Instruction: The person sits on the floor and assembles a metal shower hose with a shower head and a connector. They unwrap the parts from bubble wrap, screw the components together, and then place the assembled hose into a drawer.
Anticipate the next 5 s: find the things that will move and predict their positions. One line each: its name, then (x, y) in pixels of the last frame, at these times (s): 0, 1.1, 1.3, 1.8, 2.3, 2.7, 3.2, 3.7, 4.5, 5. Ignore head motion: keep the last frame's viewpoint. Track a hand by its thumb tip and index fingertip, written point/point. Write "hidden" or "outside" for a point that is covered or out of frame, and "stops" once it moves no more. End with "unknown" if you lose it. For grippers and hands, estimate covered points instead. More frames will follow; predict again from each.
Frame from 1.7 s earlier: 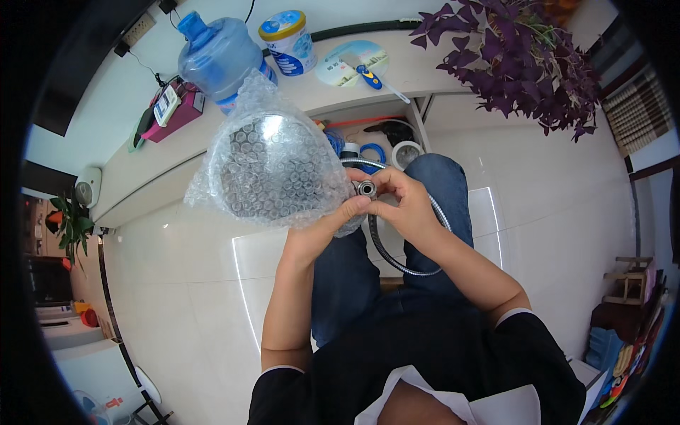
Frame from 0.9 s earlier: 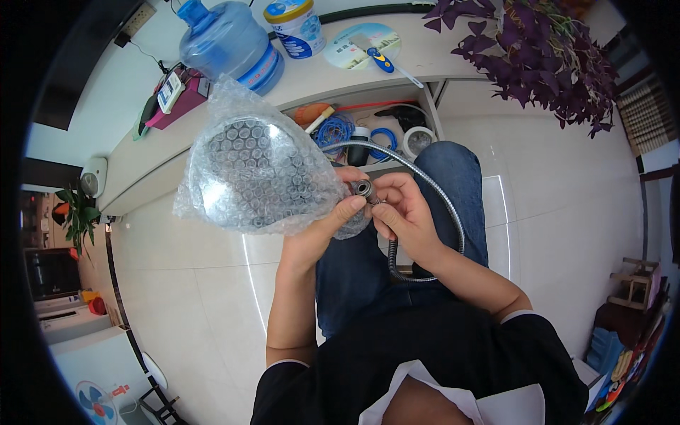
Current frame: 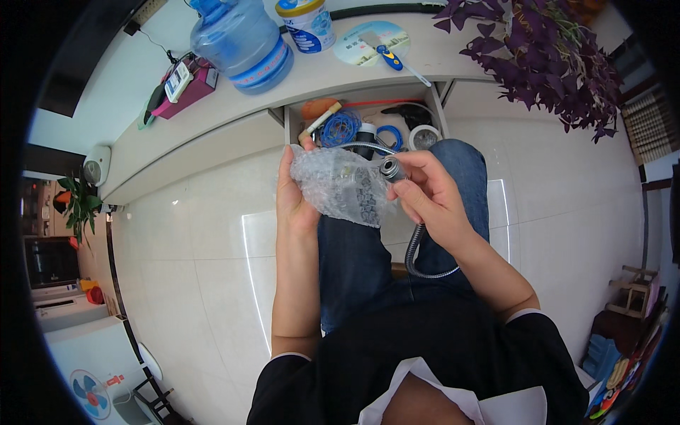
chrome shower head in bubble wrap: (338, 185) (343, 174) (354, 173) (353, 174) (356, 177) (351, 176) (309, 197) (294, 220) (306, 217) (308, 220)
flexible metal shower hose: (427, 275) (429, 267) (427, 269) (429, 272) (428, 270) (438, 262) (442, 265) (456, 193) (447, 187) (443, 184)
left hand: (285, 147)/(303, 140) (309, 156)/(353, 155) (349, 191)/(347, 199) (331, 181)/(333, 170) (361, 191)/(384, 152) (366, 197)/(347, 157) (327, 220)/(309, 174) (315, 240)/(300, 202) (326, 234)/(310, 201) (328, 236)/(314, 202)
right hand: (399, 188)/(390, 161) (375, 185)/(381, 155) (407, 178)/(406, 156) (414, 177)/(408, 157) (403, 178)/(395, 157) (425, 161)/(395, 145) (377, 195)/(362, 175) (359, 221)/(347, 203) (370, 216)/(358, 204) (368, 218)/(357, 207)

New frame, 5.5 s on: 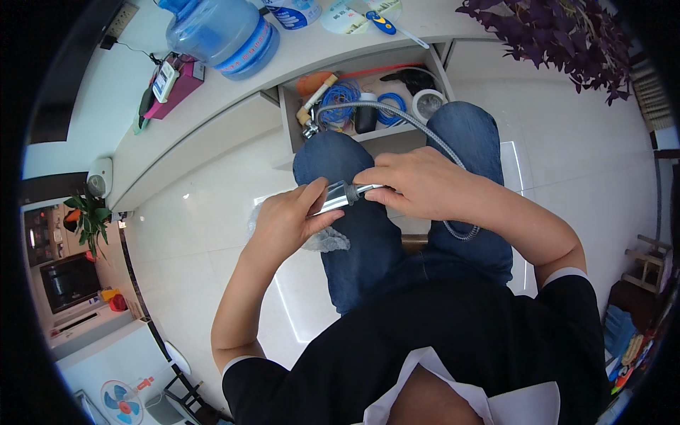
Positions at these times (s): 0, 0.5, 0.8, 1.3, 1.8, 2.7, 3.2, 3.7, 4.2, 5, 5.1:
chrome shower head in bubble wrap: (321, 204) (332, 202) (324, 197) (310, 205) (316, 206) (305, 219) (300, 221) (304, 221) (316, 212) (272, 201) (272, 202)
flexible metal shower hose: (450, 154) (427, 145) (403, 127) (403, 132) (383, 123) (388, 127) (391, 126) (388, 125) (396, 127) (418, 132) (426, 135)
left hand: (337, 218)/(325, 187) (352, 211)/(337, 189) (343, 208)/(328, 181) (324, 220)/(308, 191) (340, 227)/(315, 195) (330, 236)/(303, 215) (329, 234)/(301, 215) (333, 238)/(306, 221) (325, 225)/(307, 201) (355, 203)/(354, 172) (354, 202)/(354, 173)
right hand: (375, 196)/(364, 184) (366, 211)/(364, 174) (372, 192)/(357, 166) (362, 193)/(342, 163) (388, 182)/(369, 167) (362, 214)/(340, 188) (358, 214)/(342, 193) (363, 214)/(343, 193) (359, 201)/(349, 186) (374, 180)/(375, 187) (372, 180)/(372, 185)

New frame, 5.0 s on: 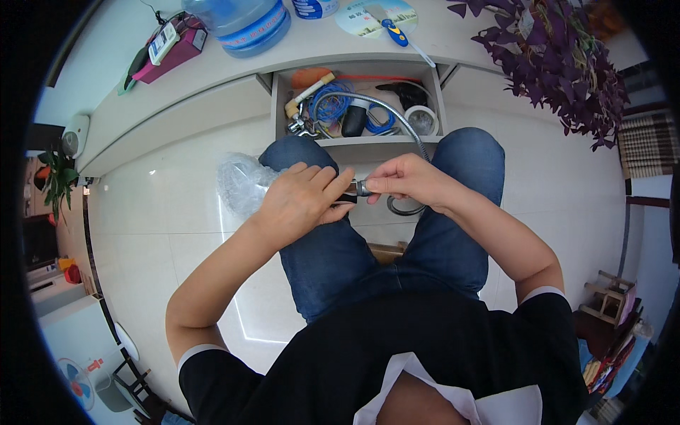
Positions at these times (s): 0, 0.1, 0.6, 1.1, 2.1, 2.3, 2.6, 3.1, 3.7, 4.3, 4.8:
chrome shower head in bubble wrap: (259, 188) (259, 189) (258, 199) (250, 191) (234, 208) (234, 209) (237, 205) (238, 157) (262, 11) (231, 39) (214, 49)
flexible metal shower hose: (420, 145) (426, 149) (432, 154) (435, 160) (440, 158) (440, 158) (439, 157) (440, 157) (451, 150) (449, 146) (458, 161)
left hand: (344, 204)/(351, 173) (343, 203)/(350, 174) (349, 217)/(340, 197) (336, 212)/(343, 188) (329, 226)/(357, 184) (335, 228)/(357, 182) (336, 221)/(335, 190) (321, 190)/(334, 172) (311, 134)/(354, 92) (341, 67)/(338, 49) (305, 65)/(323, 43)
right hand: (369, 184)/(366, 191) (366, 184)/(363, 189) (370, 206)/(363, 193) (361, 187)/(370, 213) (357, 212)/(353, 191) (356, 209)/(357, 190) (357, 199)/(366, 192) (353, 172)/(363, 205) (349, 128)/(331, 123) (361, 121)/(378, 87) (368, 105)/(351, 117)

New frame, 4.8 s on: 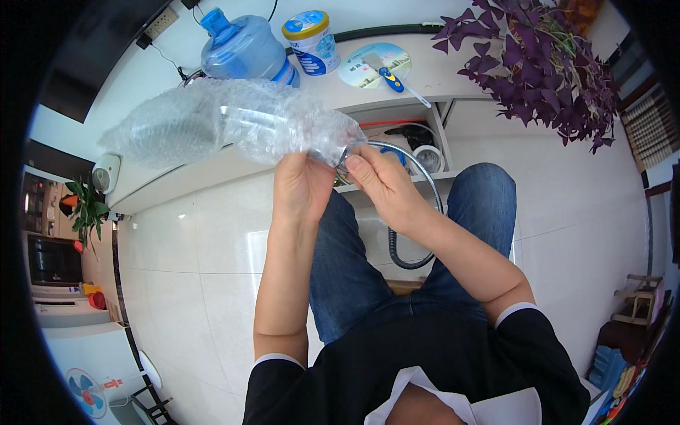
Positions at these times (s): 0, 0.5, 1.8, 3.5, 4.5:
chrome shower head in bubble wrap: (234, 122) (254, 132) (262, 103) (257, 103) (270, 122)
left hand: (302, 132)/(316, 110) (267, 130)/(281, 107) (300, 119)/(303, 79) (244, 98)/(264, 84) (219, 115)/(274, 95)
right hand: (353, 158)/(346, 168) (343, 162)/(347, 154) (339, 186)/(305, 168) (346, 180)/(349, 134) (349, 183)/(354, 142)

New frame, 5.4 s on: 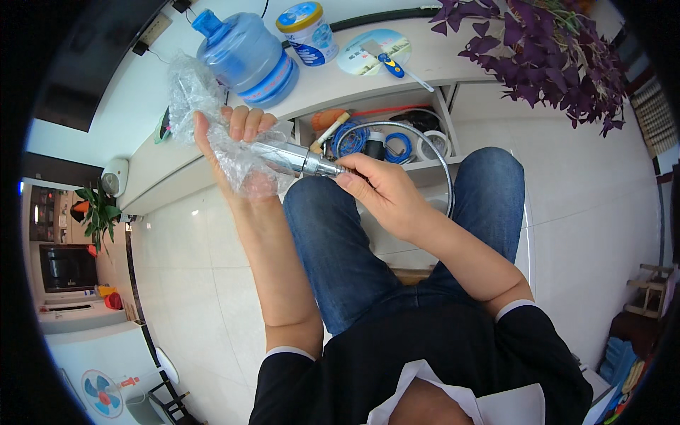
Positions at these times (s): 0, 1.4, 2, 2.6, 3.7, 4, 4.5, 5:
chrome shower head in bubble wrap: (234, 140) (217, 165) (236, 151) (252, 152) (286, 109) (270, 109) (149, 172) (126, 262)
flexible metal shower hose: (448, 181) (443, 175) (447, 172) (451, 173) (449, 170) (454, 172) (405, 224) (358, 132)
left hand: (192, 119)/(222, 118) (179, 151)/(221, 147) (209, 136)/(255, 139) (214, 143)/(271, 163) (240, 133)/(319, 102) (314, 138)/(311, 123) (145, 179)/(160, 175) (113, 268)/(117, 274)
right hand: (340, 181)/(337, 175) (322, 199)/(323, 194) (346, 181)/(351, 169) (331, 213)/(342, 206) (321, 193)/(323, 178) (323, 191)/(335, 182) (399, 238)/(398, 233) (392, 117)/(389, 110)

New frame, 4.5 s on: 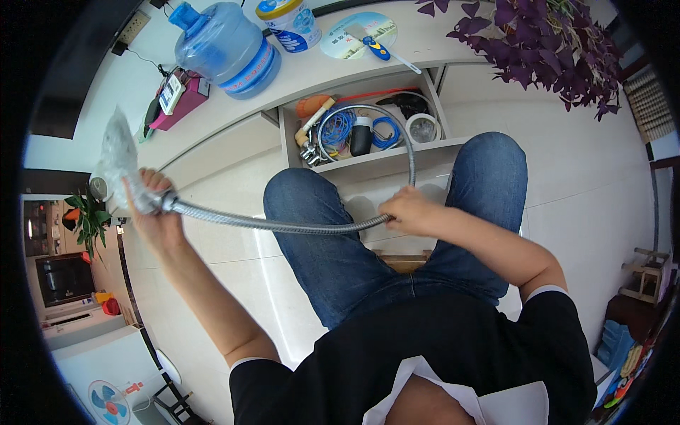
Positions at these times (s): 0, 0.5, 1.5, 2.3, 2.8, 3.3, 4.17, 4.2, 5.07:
chrome shower head in bubble wrap: (130, 175) (116, 269) (174, 223) (284, 143) (292, 138) (246, 148) (219, 166) (221, 163) (213, 106)
flexible metal shower hose: (395, 210) (343, 118) (496, 104) (426, 213) (416, 215) (363, 306) (368, 188) (393, 147) (409, 89)
left hand: (126, 183)/(141, 176) (104, 276)/(109, 282) (169, 224)/(180, 206) (300, 131)/(309, 140) (298, 135)/(309, 144) (263, 192)/(283, 168) (251, 221)/(271, 156) (254, 211)/(271, 153) (251, 117)/(251, 88)
right hand: (390, 225)/(389, 219) (378, 101)/(374, 94) unknown

